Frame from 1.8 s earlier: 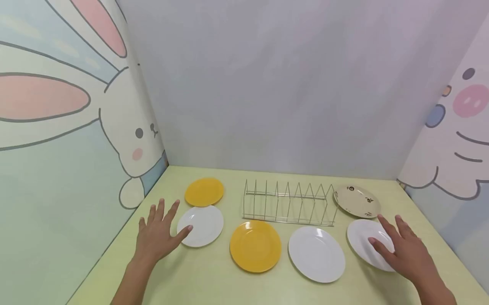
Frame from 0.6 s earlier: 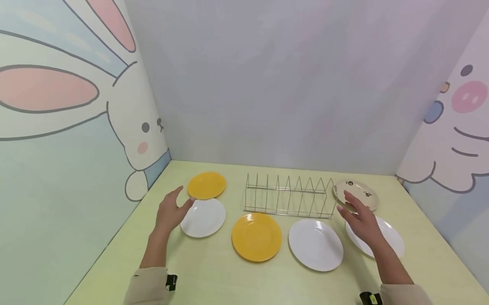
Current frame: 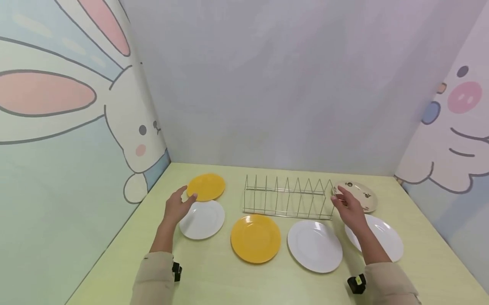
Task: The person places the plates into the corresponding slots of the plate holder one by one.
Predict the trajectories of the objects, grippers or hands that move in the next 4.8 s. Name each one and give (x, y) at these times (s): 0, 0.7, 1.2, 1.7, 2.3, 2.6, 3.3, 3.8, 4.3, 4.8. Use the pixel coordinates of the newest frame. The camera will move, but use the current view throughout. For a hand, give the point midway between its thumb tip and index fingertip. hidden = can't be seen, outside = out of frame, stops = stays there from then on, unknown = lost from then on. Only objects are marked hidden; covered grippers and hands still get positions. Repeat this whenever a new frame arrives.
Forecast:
small yellow plate: (206, 187) (206, 187) (206, 187) (206, 187) (205, 188) (205, 188) (194, 180) (193, 182) (202, 178) (209, 178)
left hand: (188, 192) (188, 186) (188, 185) (189, 193) (187, 195) (186, 195) (173, 184) (172, 184) (180, 183) (190, 183)

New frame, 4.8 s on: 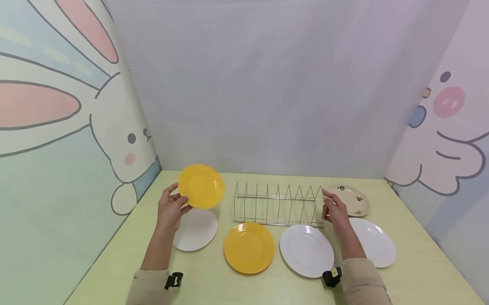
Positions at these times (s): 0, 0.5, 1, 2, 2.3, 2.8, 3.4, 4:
small yellow plate: (201, 186) (212, 185) (221, 183) (234, 186) (237, 189) (238, 195) stops
left hand: (181, 192) (193, 191) (205, 189) (225, 192) (230, 195) (233, 198) (235, 201) (233, 205)

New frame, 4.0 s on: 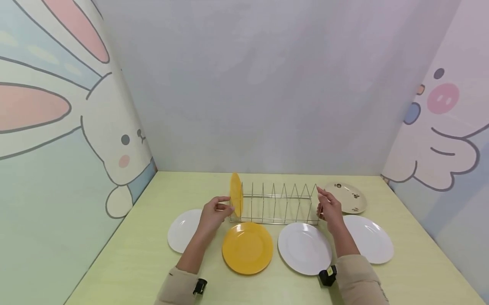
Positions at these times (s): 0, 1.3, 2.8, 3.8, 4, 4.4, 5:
small white plate: (186, 230) (186, 230) (193, 228) (191, 226) (190, 223) (193, 222) (195, 216)
left hand: (231, 205) (191, 220) (172, 227) (170, 225) (170, 221) (171, 218) (171, 215)

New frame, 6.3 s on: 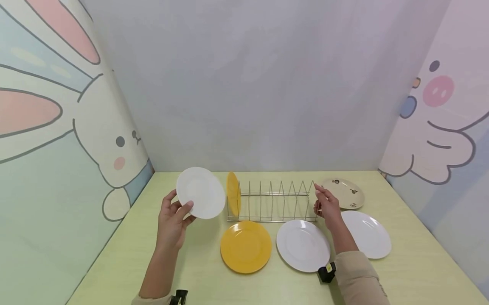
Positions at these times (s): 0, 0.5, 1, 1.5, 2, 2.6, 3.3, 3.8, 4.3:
small white plate: (201, 192) (217, 186) (227, 184) (235, 188) (240, 194) (241, 198) (242, 195) stops
left hand: (183, 198) (203, 192) (216, 188) (228, 191) (233, 197) (234, 199) (238, 201) (239, 202) (238, 216)

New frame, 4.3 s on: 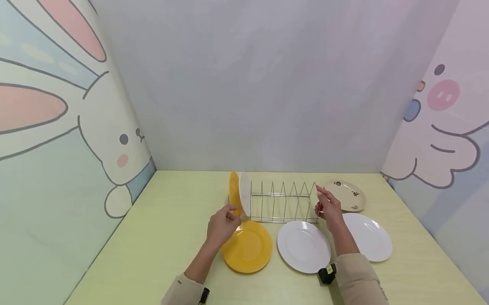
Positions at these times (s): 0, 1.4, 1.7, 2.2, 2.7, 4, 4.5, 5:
larger yellow plate: (247, 247) (247, 247) (246, 247) (246, 249) (242, 248) (252, 214) (252, 201) (250, 186)
left hand: (240, 216) (231, 230) (231, 235) (230, 238) (226, 234) (233, 211) (234, 201) (233, 190)

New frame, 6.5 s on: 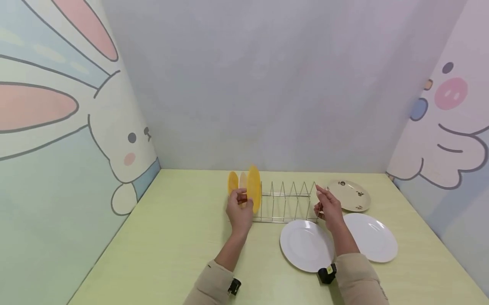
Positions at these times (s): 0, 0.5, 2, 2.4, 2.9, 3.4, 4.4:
large white plate: (307, 246) (307, 246) (307, 246) (307, 246) (307, 246) (307, 245) (296, 247)
left hand: (248, 196) (250, 199) (265, 217) (273, 223) (282, 234) (286, 240) (280, 232)

